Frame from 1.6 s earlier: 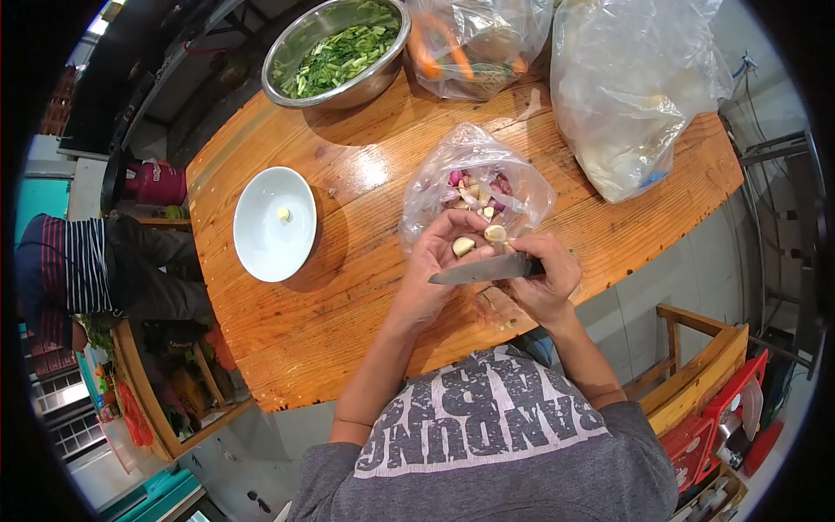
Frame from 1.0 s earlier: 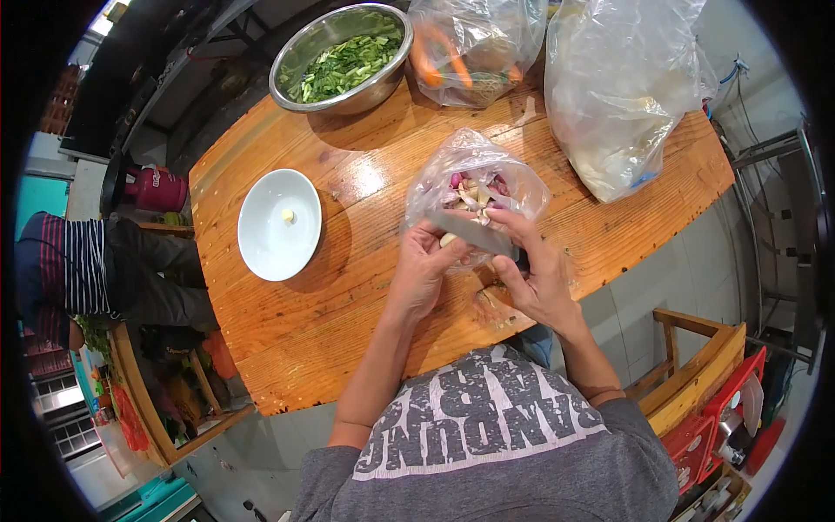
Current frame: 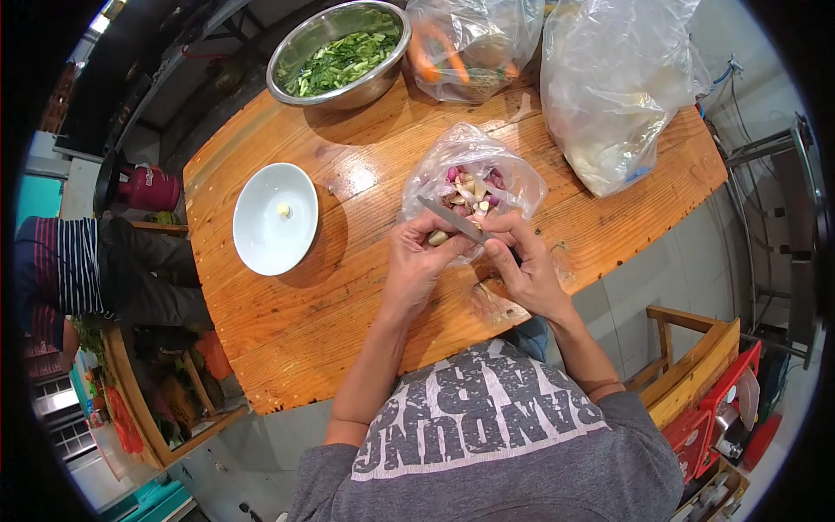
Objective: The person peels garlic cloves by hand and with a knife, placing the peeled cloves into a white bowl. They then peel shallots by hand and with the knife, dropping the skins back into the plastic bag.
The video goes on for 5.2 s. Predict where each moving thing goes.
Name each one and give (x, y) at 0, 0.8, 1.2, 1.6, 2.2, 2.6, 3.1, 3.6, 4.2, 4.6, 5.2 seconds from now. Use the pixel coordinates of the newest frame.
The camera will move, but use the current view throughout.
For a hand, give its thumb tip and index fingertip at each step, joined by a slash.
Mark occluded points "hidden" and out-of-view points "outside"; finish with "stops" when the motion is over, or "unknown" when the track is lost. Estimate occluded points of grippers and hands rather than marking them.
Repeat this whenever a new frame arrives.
kitchen knife with black handle: (470, 230) (490, 220) (480, 226) (484, 227) (513, 226) (506, 210) (515, 221) (525, 217) (473, 236) (473, 236) (490, 224)
left hand: (470, 234)/(470, 221) (458, 225)/(460, 218) (462, 231)/(466, 219) (427, 208)/(430, 184) (439, 240)/(446, 233) (461, 228)/(474, 211) (469, 232)/(474, 223) (490, 231)/(491, 214) (460, 236)/(451, 214) (456, 232)/(456, 208) (442, 216)/(464, 207)
right hand: (488, 246)/(481, 227) (510, 223)/(493, 231) (499, 228)/(482, 235) (492, 235)/(481, 214) (503, 238)/(509, 194) (511, 237)/(499, 201) (524, 247)/(515, 235) (527, 239)/(522, 214) (487, 252)/(478, 214) (486, 252)/(476, 213) (494, 239)/(485, 200)

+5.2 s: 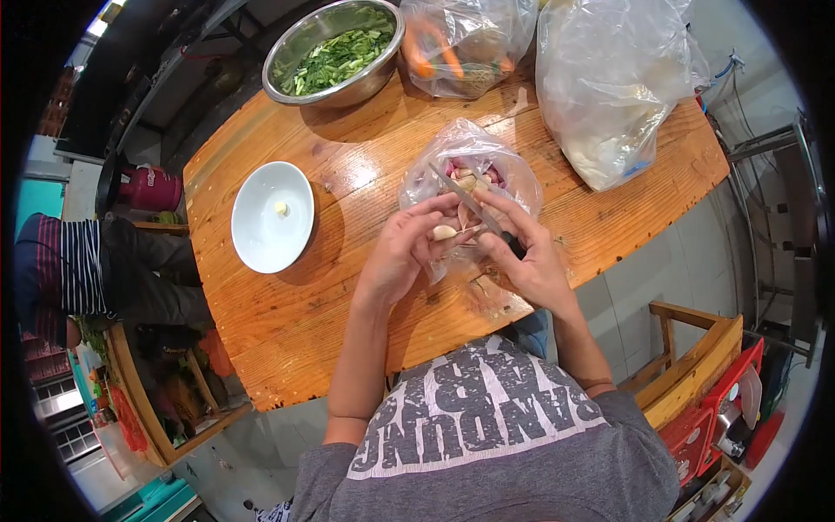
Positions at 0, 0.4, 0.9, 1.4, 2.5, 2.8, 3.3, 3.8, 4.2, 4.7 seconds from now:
kitchen knife with black handle: (484, 218) (467, 233) (464, 233) (478, 234) (486, 236) (480, 234) (477, 239) (478, 236) (476, 233) (494, 220)
peeled garlic clove: (444, 232) (429, 230) (428, 231) (433, 238) (424, 229) (424, 231) (421, 233) (417, 233) (422, 233) hidden
pale garlic clove: (463, 215) (464, 221) (465, 229) (467, 237) (459, 217) (460, 218) (458, 226) (455, 226) (453, 222) hidden
left hand: (437, 211)/(459, 202) (455, 230)/(455, 205) (452, 231)/(458, 213) (464, 245)/(461, 225) (457, 227)/(450, 199) (458, 231)/(446, 204) (455, 242)/(450, 210) (450, 240)/(447, 208) (460, 234)/(451, 200) (409, 214)/(421, 199)
right hand: (488, 234)/(480, 194) (483, 247)/(474, 210) (480, 250)/(471, 215) (495, 235)/(481, 235) (504, 230)/(472, 211) (497, 232)/(468, 211) (500, 239)/(467, 224) (500, 232)/(468, 222) (495, 236)/(467, 218) (512, 225)/(486, 209)

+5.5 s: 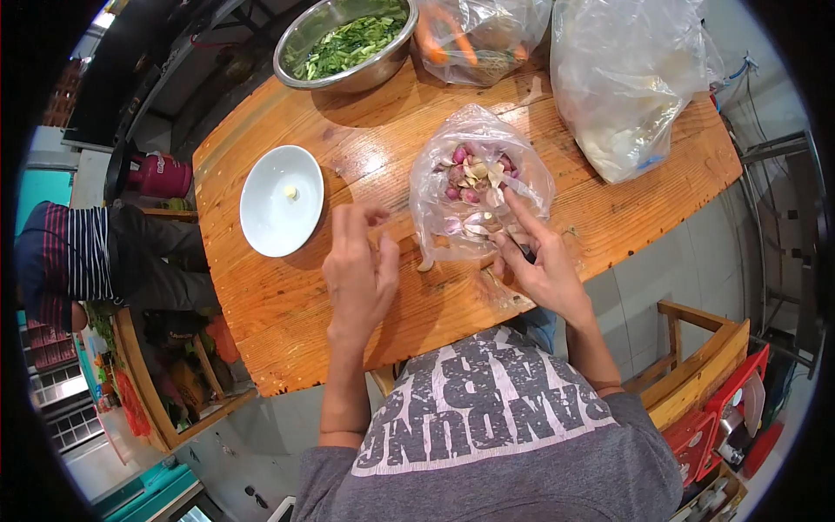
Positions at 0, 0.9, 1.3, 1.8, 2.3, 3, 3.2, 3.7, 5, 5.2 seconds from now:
kitchen knife with black handle: (513, 230) (549, 223) (551, 219) (552, 218) (550, 215) (551, 215) (548, 216) (550, 217) (440, 148) (424, 150)
clear plastic bag of shallots and garlic: (479, 183) (479, 183) (479, 183) (479, 183) (479, 183) (479, 183) (479, 183) (479, 183) (462, 173) (462, 169)
left hand: (406, 235)/(399, 223) (274, 209)/(270, 199) (203, 396)/(205, 395) unknown
right hand: (498, 245)/(508, 195) (549, 240)/(505, 212) (553, 242)/(504, 225) (553, 239)/(504, 227) (551, 235)/(504, 227) (551, 236)/(507, 224) (548, 236)/(505, 224) (552, 233)/(509, 224) (447, 167)/(446, 147) (439, 167)/(435, 143)

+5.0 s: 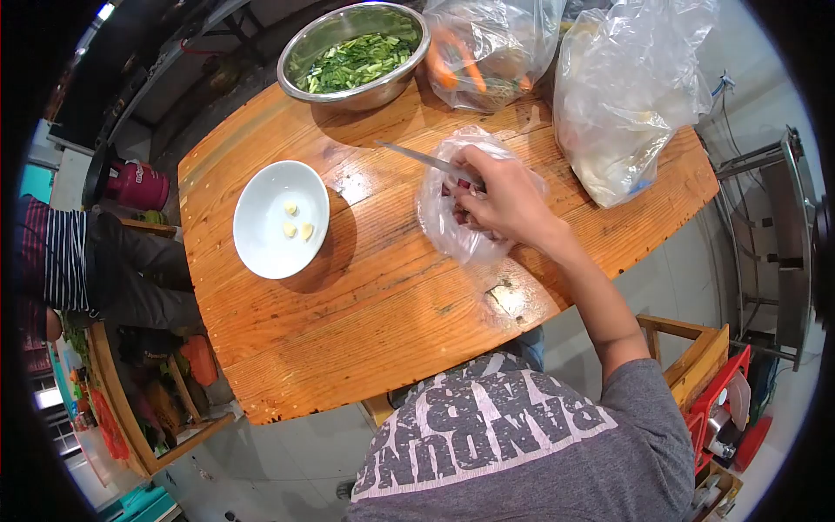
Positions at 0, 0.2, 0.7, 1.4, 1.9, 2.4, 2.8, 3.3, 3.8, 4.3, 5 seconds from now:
kitchen knife with black handle: (455, 171) (437, 172) (527, 216) (516, 227) (551, 204) (549, 224) (499, 215) (496, 248) (491, 259) (489, 258) (505, 252)
clear plastic bag of shallots and garlic: (475, 196) (472, 192) (485, 202) (496, 202) stops
garlic clove with white skin: hidden hidden hidden hidden hidden (550, 229) hidden hidden hidden hidden (491, 256)
left hand: (373, 408)/(377, 414) (375, 408)/(378, 414) (395, 427)/(385, 427) (488, 269)/(481, 250) (506, 240)/(501, 230) (495, 249)/(504, 238) (487, 235)/(481, 216) (476, 248)/(476, 232) (467, 256)/(465, 243) (483, 263)/(483, 246) (484, 254)/(490, 243)
right hand: (462, 190)/(461, 171) (450, 189)/(447, 166) (516, 242)/(524, 216) (520, 244)/(522, 205) (547, 238)/(555, 195) (543, 238)/(567, 194) (493, 246)/(520, 174) (507, 263)/(505, 227) (503, 273)/(494, 239) (504, 274)/(496, 257) (528, 254)/(514, 264)

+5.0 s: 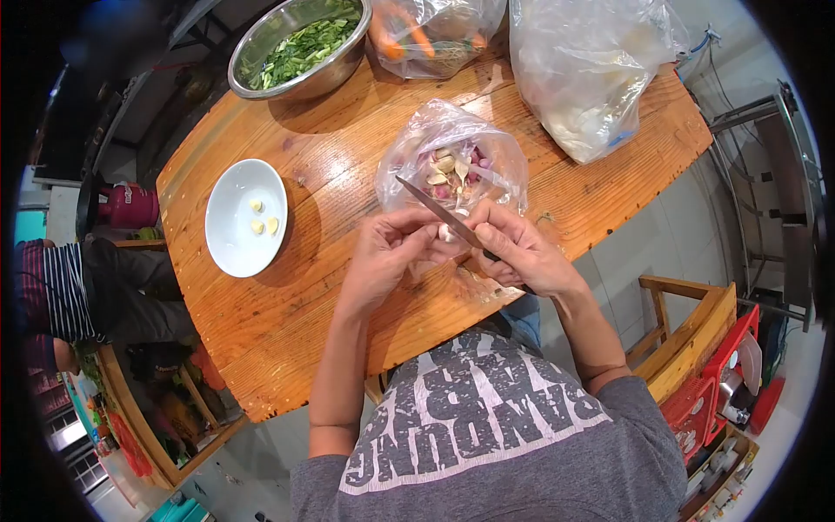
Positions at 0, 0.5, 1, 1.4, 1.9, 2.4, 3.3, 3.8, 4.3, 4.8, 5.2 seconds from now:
kitchen knife with black handle: (459, 227) (482, 212) (463, 233) (455, 233) (455, 232) (452, 232) (462, 226) (458, 226) (469, 230) stops
garlic clove with white skin: (446, 232) (443, 223) (434, 211) (433, 209) (434, 208) (431, 206) (433, 208) (427, 205) (436, 212) stops
left hand: (440, 232)/(448, 218) (438, 228)/(442, 202) (425, 217)/(427, 201) (422, 213)/(428, 203) (422, 213)/(427, 202) (420, 212)/(426, 202) (422, 212)/(425, 203) (417, 211)/(420, 200) (425, 218)/(432, 199) (424, 218)/(427, 204) (426, 217)/(425, 204)
right hand: (485, 227)/(472, 239) (495, 208)/(466, 196) (471, 244)/(447, 212) (467, 248)/(446, 211) (469, 248)/(448, 211) (465, 246)/(446, 211) (474, 236)/(449, 210) (468, 234)/(445, 205) (490, 230)/(454, 212) (480, 240)/(451, 214) (480, 238)/(450, 211)

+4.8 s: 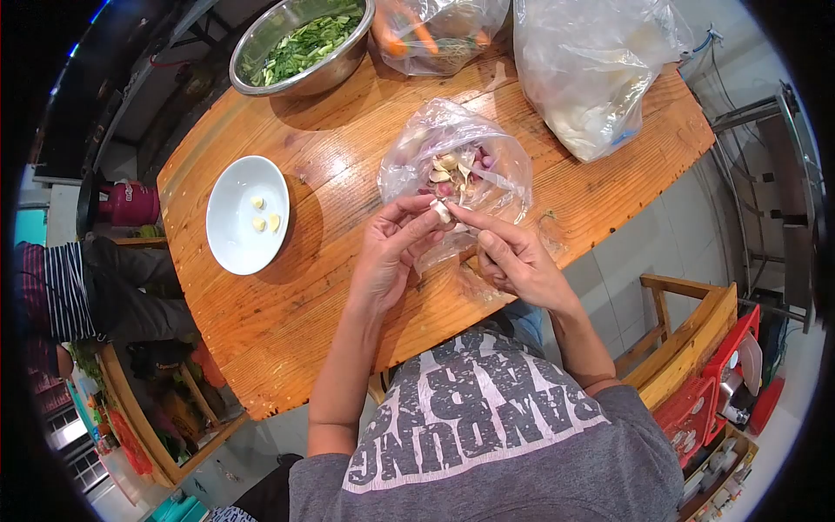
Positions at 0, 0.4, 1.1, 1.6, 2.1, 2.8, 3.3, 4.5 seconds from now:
garlic clove with white skin: (441, 211) (439, 210) (438, 210) (439, 211) (440, 211) (447, 216) (452, 226) (449, 219)
left hand: (427, 215)/(430, 201) (428, 214)/(428, 202) (426, 214)/(427, 201) (427, 216)/(427, 201) (427, 215)/(428, 202) (437, 221)/(438, 190) (446, 236)/(441, 201) (443, 228)/(437, 206)

